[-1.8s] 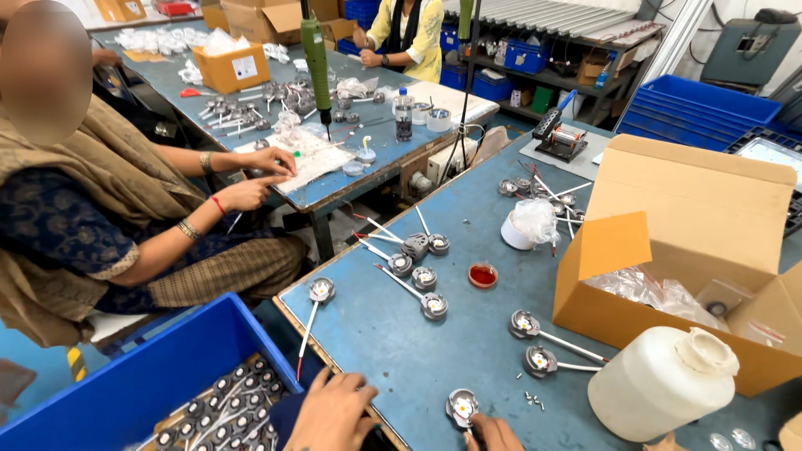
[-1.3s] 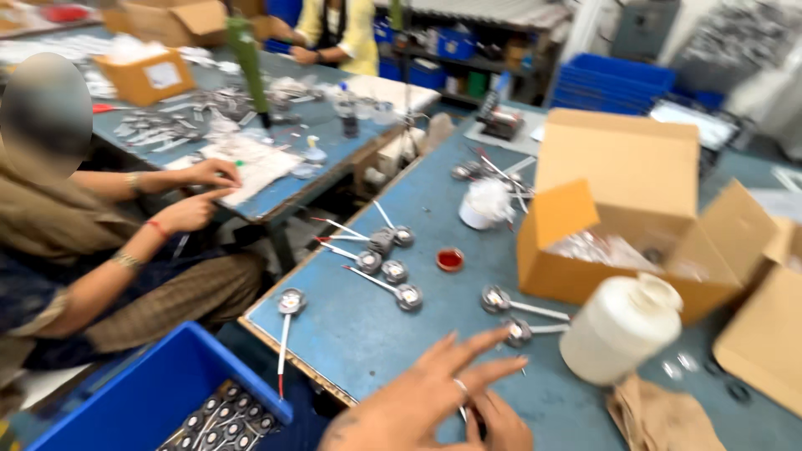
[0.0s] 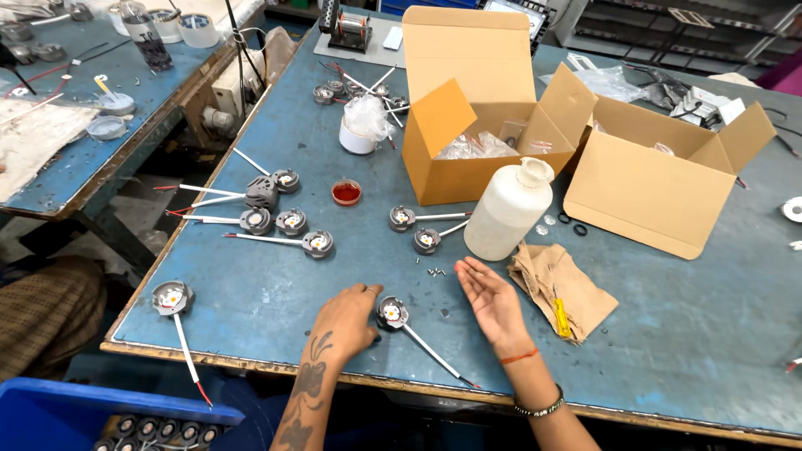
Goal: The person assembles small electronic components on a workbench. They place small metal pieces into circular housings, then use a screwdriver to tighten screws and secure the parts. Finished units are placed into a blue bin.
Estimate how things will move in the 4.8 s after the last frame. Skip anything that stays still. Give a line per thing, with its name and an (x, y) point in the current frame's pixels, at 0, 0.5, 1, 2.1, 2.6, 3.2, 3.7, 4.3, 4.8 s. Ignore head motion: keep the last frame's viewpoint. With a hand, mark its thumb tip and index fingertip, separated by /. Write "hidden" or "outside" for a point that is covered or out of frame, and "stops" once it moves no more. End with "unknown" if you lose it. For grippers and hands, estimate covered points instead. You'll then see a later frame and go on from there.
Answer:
left hand: (371, 332)/(379, 285) (379, 328)/(381, 285) (383, 331)/(384, 288) (387, 321)/(386, 288) (386, 320)/(386, 286) (385, 320)/(388, 287) (389, 317)/(392, 286) (287, 274)/(230, 254) (203, 294)/(134, 284)
right hand: (479, 272)/(467, 259) (431, 291)/(435, 287) (403, 315)/(398, 307) (402, 313)/(398, 307) (403, 314)/(399, 309) (405, 313)/(398, 309) (415, 323)/(410, 314) (404, 318)/(404, 312) (413, 316)/(402, 308)

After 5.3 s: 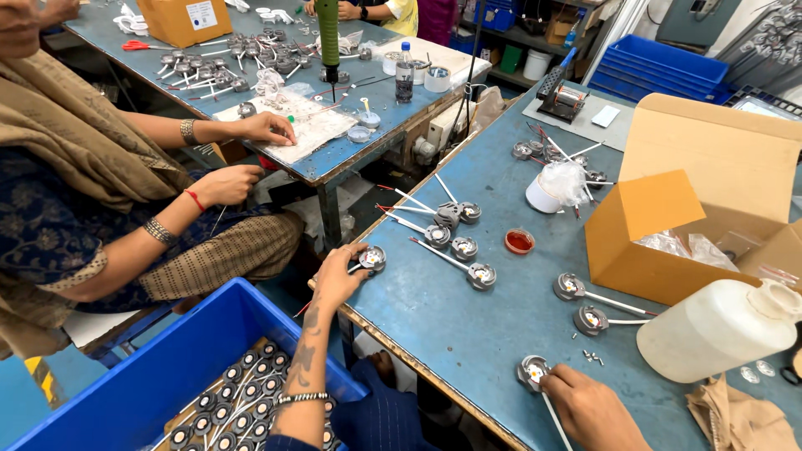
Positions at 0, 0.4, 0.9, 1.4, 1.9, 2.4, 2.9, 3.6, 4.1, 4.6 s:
left hand: (369, 274)/(365, 244) (357, 256)/(353, 262) (364, 259)/(350, 276) (483, 336)/(481, 316) (530, 392)/(540, 363) (519, 384)/(533, 360) (529, 381)/(531, 351) stops

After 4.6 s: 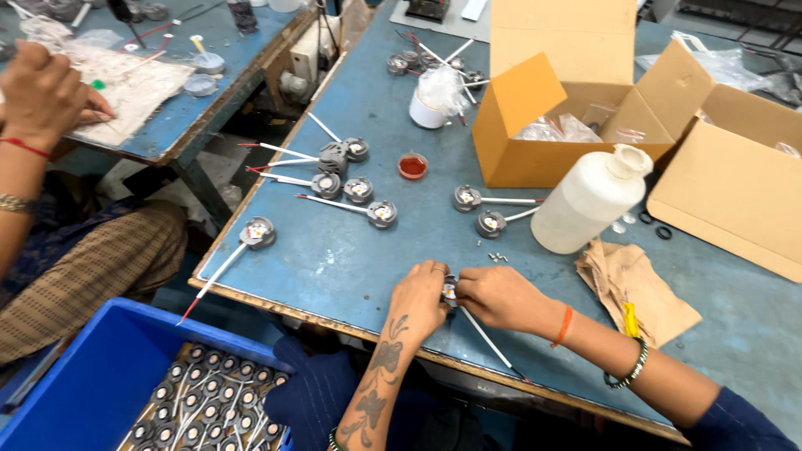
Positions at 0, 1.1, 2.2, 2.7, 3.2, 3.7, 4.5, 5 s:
left hand: (445, 305)/(445, 275) (438, 308)/(441, 278) (429, 315)/(436, 271) stops
right hand: (463, 305)/(463, 299) (498, 272)/(496, 268) (472, 258)/(459, 248) (478, 252)/(463, 241) (470, 261)/(463, 243) (472, 241)/(452, 231) (486, 246)/(464, 239) (472, 257)/(465, 249)

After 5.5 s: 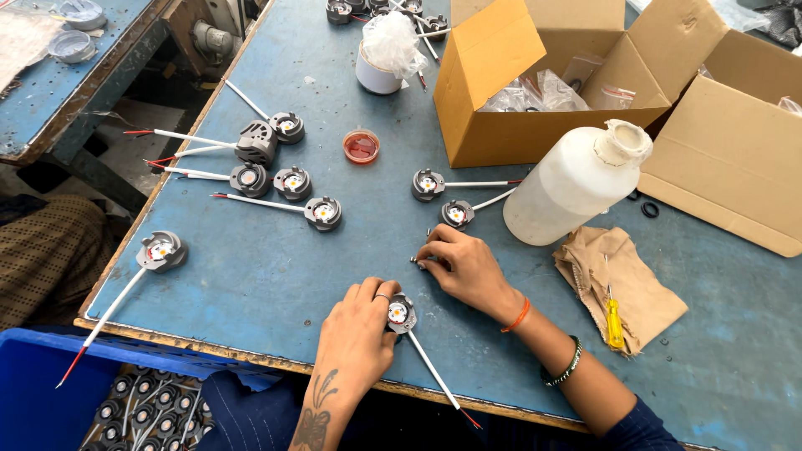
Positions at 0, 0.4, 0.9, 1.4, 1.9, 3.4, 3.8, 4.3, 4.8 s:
right hand: (423, 264)/(421, 258) (440, 251)/(440, 245) (430, 272)/(427, 265) (451, 269)/(446, 262) (433, 272)/(429, 254) (455, 246)/(434, 235) (463, 240)/(441, 225) (461, 238)/(445, 226) (440, 253)/(426, 243)

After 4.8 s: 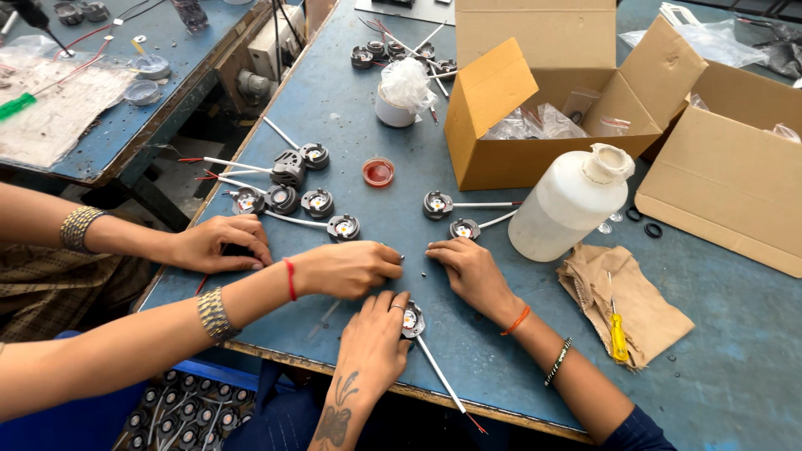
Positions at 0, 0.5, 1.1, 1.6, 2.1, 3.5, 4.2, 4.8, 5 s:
left hand: (403, 345)/(403, 294) (404, 337)/(408, 292) (409, 337)/(417, 297) (375, 319)/(385, 284) (245, 319)/(241, 305) (242, 256)/(253, 250) (242, 255)/(253, 251) (221, 214)/(232, 213) (193, 212)/(206, 204)

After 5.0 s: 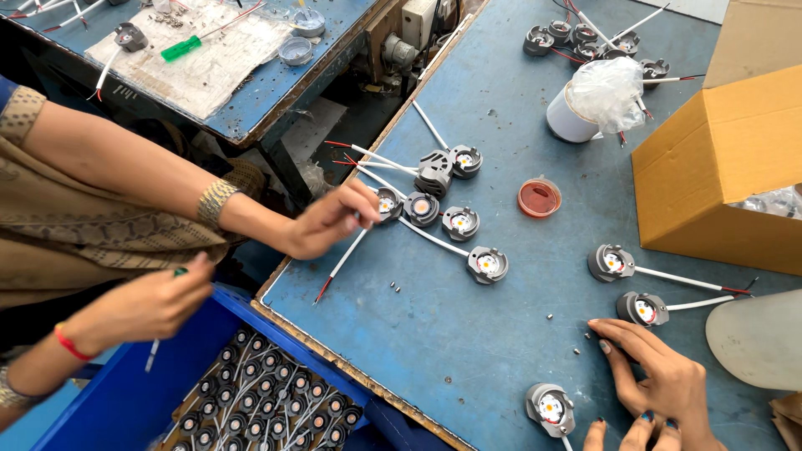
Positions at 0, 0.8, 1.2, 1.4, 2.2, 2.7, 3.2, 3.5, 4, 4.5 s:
left hand: (346, 224)/(361, 219) outside/(681, 437) outside outside outside outside/(618, 434) (542, 432)/(574, 381) (548, 439)/(583, 388) (577, 432)/(584, 379) (568, 431)/(560, 364)
right hand: (603, 345)/(593, 323) (605, 344)/(598, 324) (605, 353)/(599, 337) (606, 355)/(598, 339) (613, 361)/(605, 344) (616, 364)/(606, 349) stops

